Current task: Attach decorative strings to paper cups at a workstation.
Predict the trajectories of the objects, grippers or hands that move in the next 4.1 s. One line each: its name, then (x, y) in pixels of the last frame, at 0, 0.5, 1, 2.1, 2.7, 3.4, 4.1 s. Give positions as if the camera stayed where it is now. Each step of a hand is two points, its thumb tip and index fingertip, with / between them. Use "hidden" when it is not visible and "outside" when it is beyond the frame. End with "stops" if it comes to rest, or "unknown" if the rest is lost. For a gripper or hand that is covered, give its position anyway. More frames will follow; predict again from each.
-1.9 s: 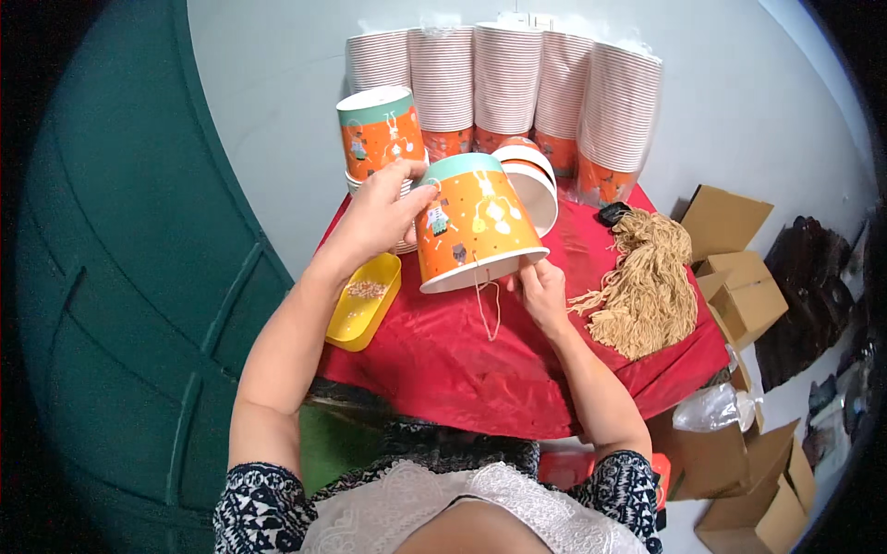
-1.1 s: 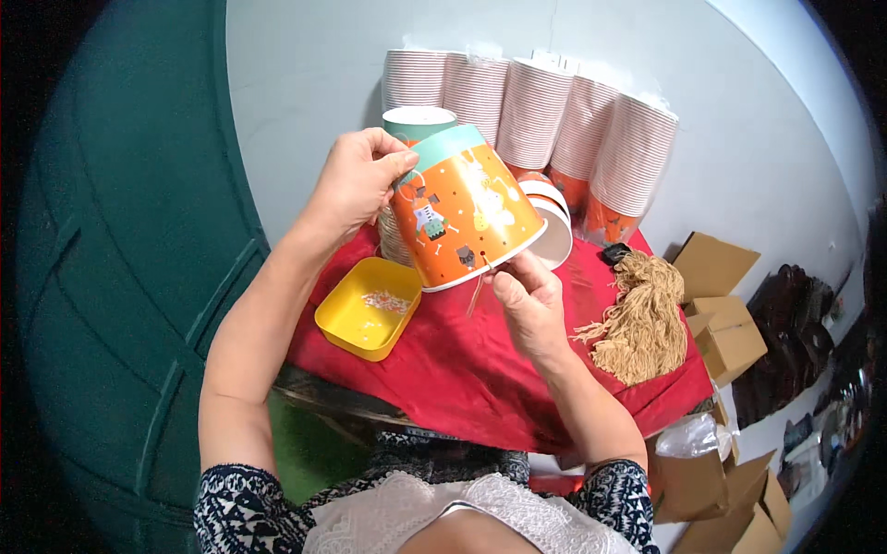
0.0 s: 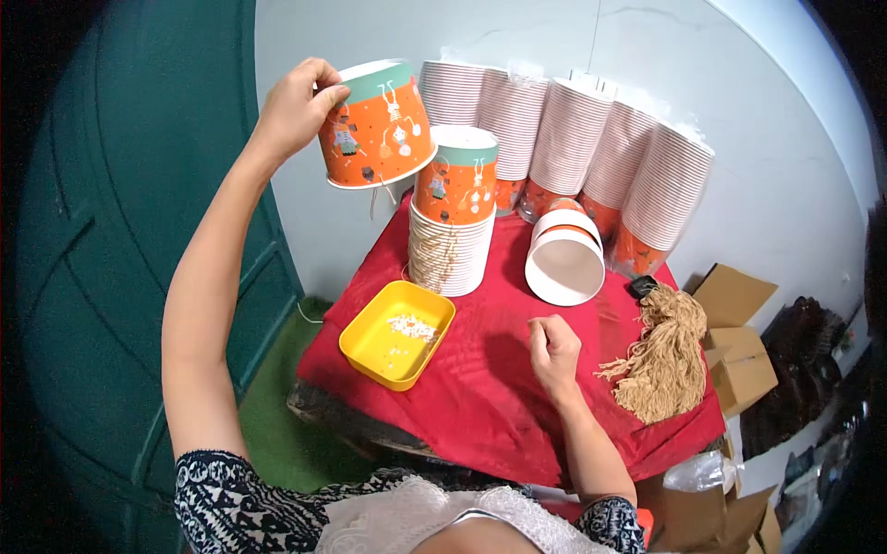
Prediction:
orange paper cup with string handle: (376, 125) (415, 113) (455, 132) (456, 160) (457, 167) (457, 175) (455, 176)
left hand: (343, 92)/(334, 93) (382, 78)/(378, 82) (434, 90)/(428, 94) (448, 124)/(445, 124) (448, 135)/(444, 135) (446, 144)/(441, 142) (441, 151)/(440, 144)
right hand: (536, 326)/(534, 328) (529, 342)/(529, 345) (520, 348)/(520, 349) (519, 350)/(520, 353) unknown

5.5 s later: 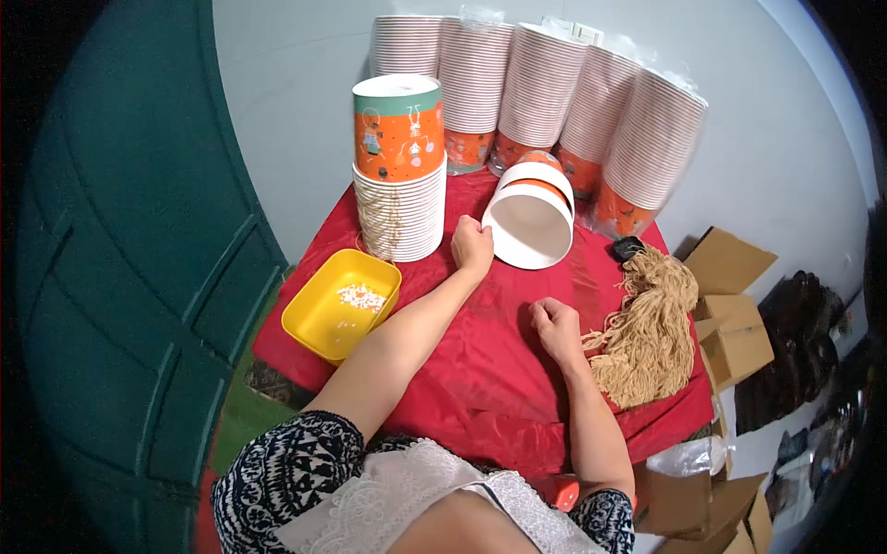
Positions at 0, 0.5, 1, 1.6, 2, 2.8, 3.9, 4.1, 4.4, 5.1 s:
orange paper cup: (529, 224) (530, 223) (530, 232) (519, 239) (523, 260) (473, 323) (485, 327) stops
left hand: (488, 226)/(476, 228) (486, 234)/(480, 237) (487, 243)/(484, 240) (473, 248)/(474, 251) (474, 268)/(467, 274) (435, 268)/(425, 275) (476, 360)/(468, 357) stops
right hand: (535, 307)/(534, 310) (536, 309)/(535, 311) (539, 308)/(537, 312) (536, 306)/(536, 308) (549, 295)/(545, 302) (667, 317)/(656, 327) (607, 320)/(607, 316) (608, 323)/(611, 317) (603, 304)/(608, 302) (614, 325)/(605, 329)

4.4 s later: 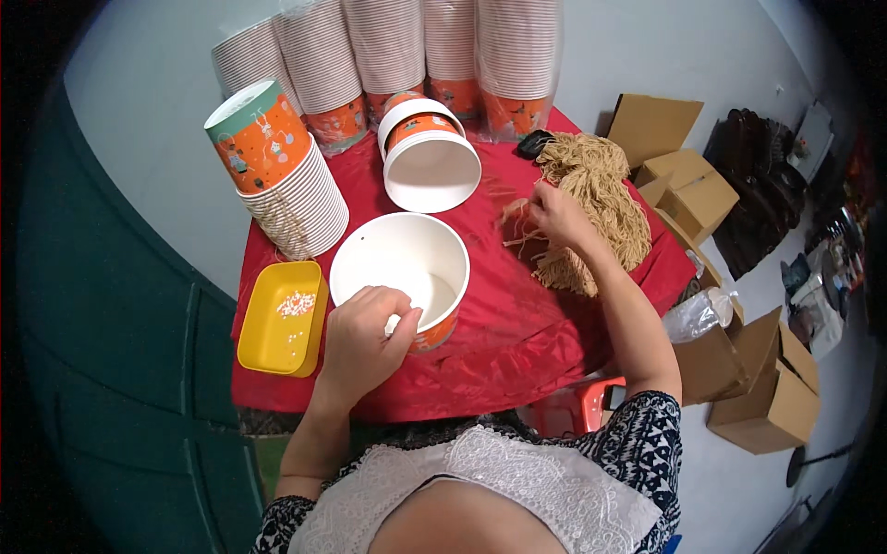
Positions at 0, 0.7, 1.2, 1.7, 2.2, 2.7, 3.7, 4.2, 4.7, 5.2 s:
tan string: hidden hidden hidden hidden (535, 227) (501, 292) (483, 317) (493, 310) (496, 304) (484, 318)
left hand: (412, 313)/(403, 314) (408, 313)/(402, 314) (409, 312)/(402, 313) (410, 319)/(402, 317) (376, 318)/(375, 315) (403, 345)/(405, 313) (403, 352)/(396, 355) (365, 303)/(362, 313) (393, 290)/(389, 289) (429, 342)/(406, 374)
right hand: (530, 206)/(534, 202) (543, 221)/(536, 228) (533, 219)/(530, 215) (496, 208)/(512, 209) (473, 227)/(477, 225) (445, 334)/(446, 342) (418, 357)/(423, 358) (443, 338)/(457, 350) (444, 330)/(455, 341) (431, 354)/(439, 363)

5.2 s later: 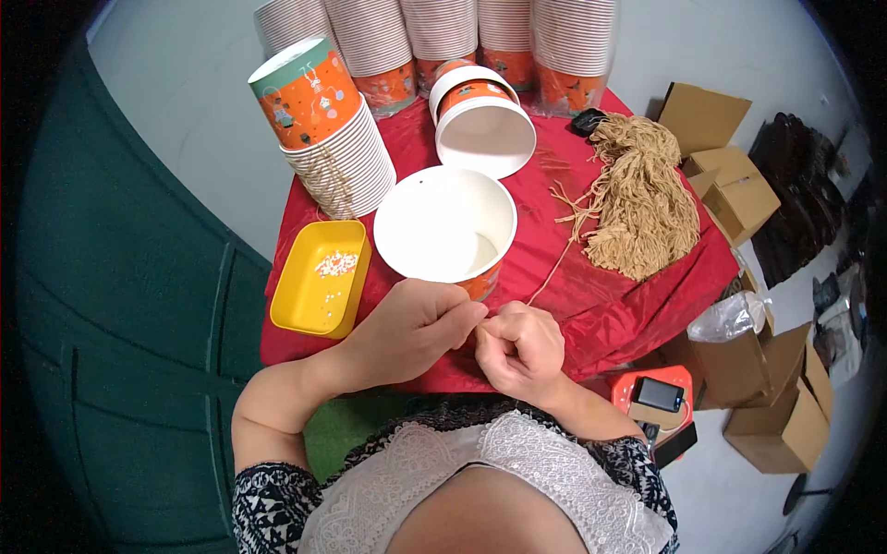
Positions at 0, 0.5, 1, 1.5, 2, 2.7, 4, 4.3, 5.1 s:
orange paper cup: (446, 231) (446, 231) (446, 231) (446, 231) (445, 231) (438, 232) (430, 206) stops
tan string: (539, 289) (540, 294) (547, 280) (547, 277) (547, 277) (552, 269) (533, 295) (538, 292) (543, 290)
left hand: (481, 309)/(452, 342) (452, 322)/(441, 329) (430, 240)/(425, 247) (441, 241)/(435, 248) (462, 252)/(477, 243) (477, 278)/(470, 282) (474, 238)/(469, 241) (473, 230)/(470, 236) (466, 228)/(467, 237)
right hand: (480, 323)/(489, 332) (463, 332)/(465, 335) (490, 305)/(501, 320) (486, 293)/(505, 311) (481, 284)/(495, 299) (490, 271)/(483, 306) (486, 235)/(494, 239) stops

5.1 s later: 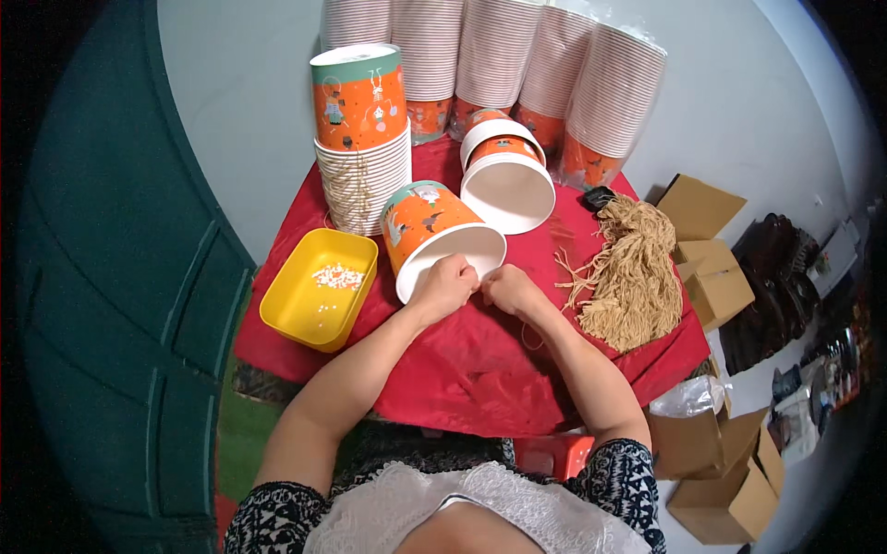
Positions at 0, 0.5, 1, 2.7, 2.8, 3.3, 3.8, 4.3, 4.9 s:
tan string: (529, 346) (551, 320) (557, 317) (507, 327) (507, 327) (504, 329) (504, 327) (493, 334) (480, 337)
plastic-wrapped stack of paper cups: (611, 107) (611, 107) (611, 107) (618, 109) (628, 113) (609, 107) (601, 102) (604, 117) (604, 117)
left hand: (471, 273)/(468, 282) (469, 278)/(469, 288) (471, 292)/(470, 291) (478, 298)/(471, 297) (479, 297)/(472, 298) (476, 300)/(470, 300) (478, 297)/(472, 296) (477, 290)/(471, 290) (472, 286)/(468, 288)
right hand: (486, 283)/(488, 293) (477, 296)/(479, 300) (482, 282)/(481, 285) (643, 67)/(663, 61) (661, 74)/(683, 72) (637, 67)/(653, 54) (633, 70)/(637, 49) (550, 204)/(545, 191) (504, 278)/(499, 281)

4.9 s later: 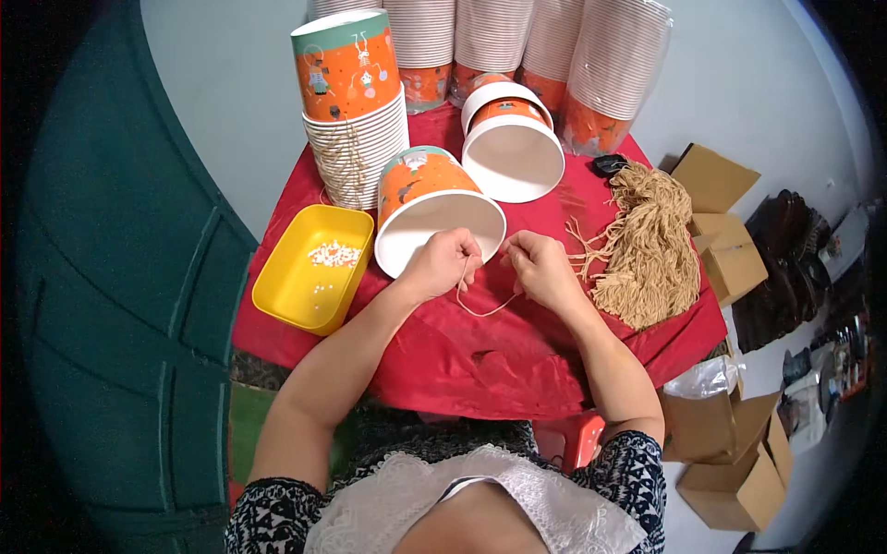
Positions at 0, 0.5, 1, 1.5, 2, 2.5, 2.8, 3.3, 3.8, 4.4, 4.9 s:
left hand: (478, 259)/(474, 261) (477, 261)/(475, 262) (475, 262)/(471, 262) (476, 262)/(473, 261) (472, 259)/(471, 258) (474, 260)/(471, 260) (475, 257)/(476, 252) (464, 254)/(466, 248) (471, 254)/(465, 249) (470, 256)/(465, 253) (453, 246)/(450, 249)
right hand: (512, 250)/(506, 253) (495, 259)/(492, 244) (490, 263)/(492, 261) (488, 259)/(489, 252) (484, 266)/(490, 265) (487, 252)/(486, 248) (488, 251)/(484, 239) (491, 254)/(483, 233) (491, 254)/(483, 237) (485, 258)/(487, 257) (493, 270)/(489, 263)

